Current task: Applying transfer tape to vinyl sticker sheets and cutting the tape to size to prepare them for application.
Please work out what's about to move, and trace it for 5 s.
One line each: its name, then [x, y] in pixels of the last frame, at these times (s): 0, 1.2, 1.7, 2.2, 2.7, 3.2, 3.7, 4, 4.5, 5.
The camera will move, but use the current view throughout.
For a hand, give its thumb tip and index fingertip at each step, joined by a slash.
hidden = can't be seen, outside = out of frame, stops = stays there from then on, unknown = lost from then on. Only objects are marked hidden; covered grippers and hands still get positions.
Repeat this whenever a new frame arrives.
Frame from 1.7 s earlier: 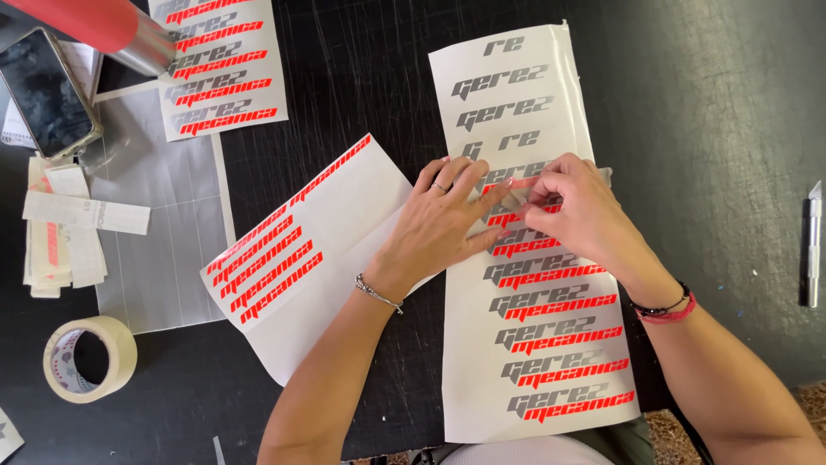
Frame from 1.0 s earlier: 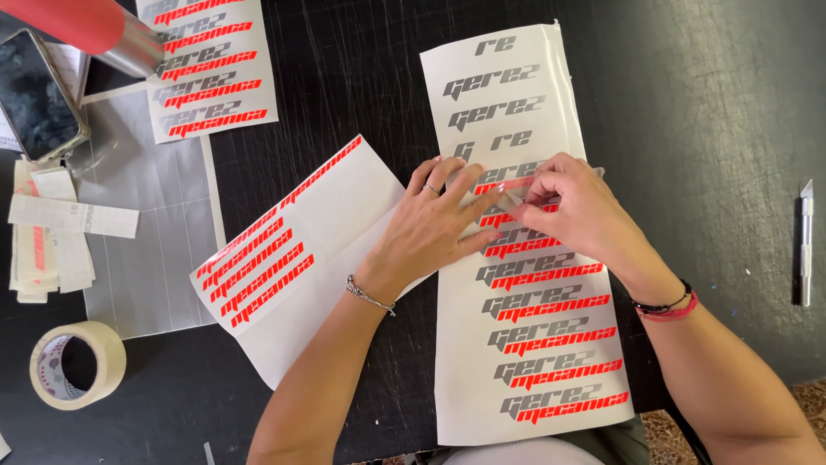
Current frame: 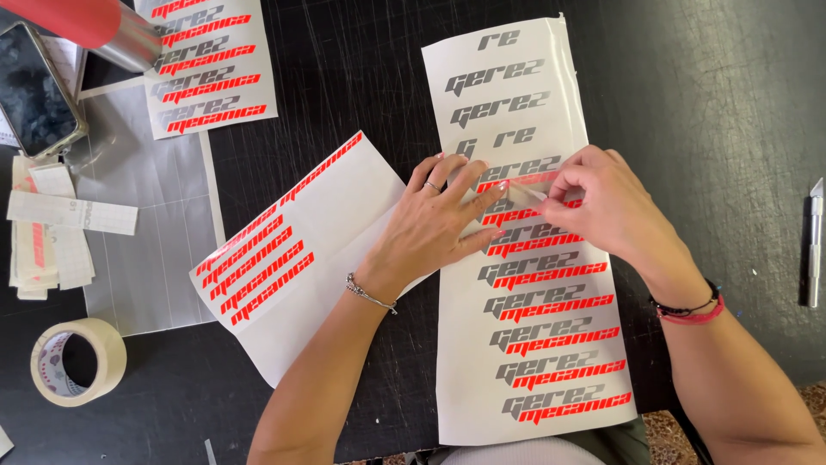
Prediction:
long white sheet of grey and red stickers: [523, 231] [523, 231] [523, 231] [539, 241] [539, 229] [539, 226] [522, 219] stops
strip of translucent transfer tape: [529, 189] [540, 188] [539, 188] [554, 188] [541, 179] [540, 179] [539, 184] stops
left hand: [502, 230]/[499, 189] [520, 228]/[516, 190] [516, 226]/[513, 191] [533, 225]/[523, 186] [530, 216]/[518, 174] [525, 213]/[521, 173] [503, 211]/[517, 173] [519, 221]/[518, 179] [532, 230]/[527, 171] [531, 233]/[523, 174]
right hand: [544, 210]/[563, 211] [555, 214]/[562, 209] [562, 210]/[570, 208] [571, 177]/[558, 186] [538, 184]/[551, 166] [546, 186]/[560, 171] [547, 188]/[555, 178] [551, 189]/[556, 179] [556, 190]/[561, 179] [564, 195]/[566, 184]

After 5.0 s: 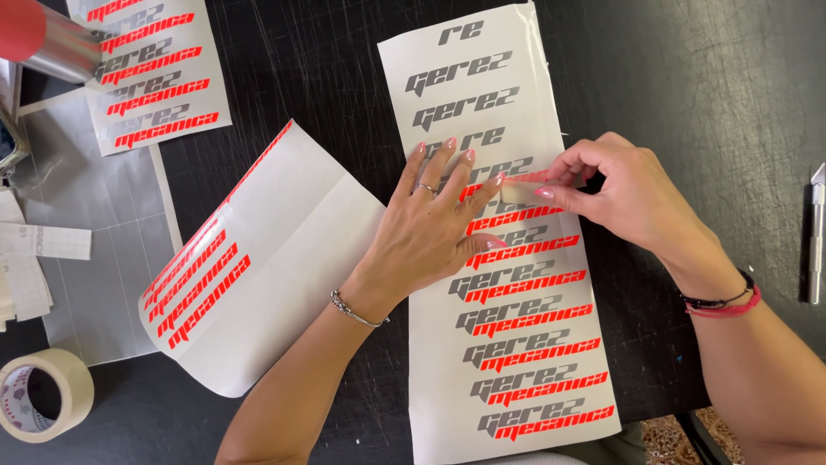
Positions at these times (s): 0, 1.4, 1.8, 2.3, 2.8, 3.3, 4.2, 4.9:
strip of translucent transfer tape: [521, 190] [546, 192] [566, 191] [571, 192] [582, 192] [588, 192] [607, 191] [613, 191]
left hand: [507, 242]/[497, 177] [518, 222]/[517, 179] [515, 222]/[513, 181] [527, 233]/[527, 177] [528, 233]/[540, 169] [543, 236]/[534, 174] [545, 222]/[554, 163] [544, 218]/[544, 176]
right hand: [544, 196]/[545, 183] [570, 196]/[578, 190] [591, 196]/[606, 191] [592, 195]/[605, 191] [608, 194]/[621, 192] [614, 195]/[625, 193] [635, 196]/[649, 196] [645, 194]/[662, 199]

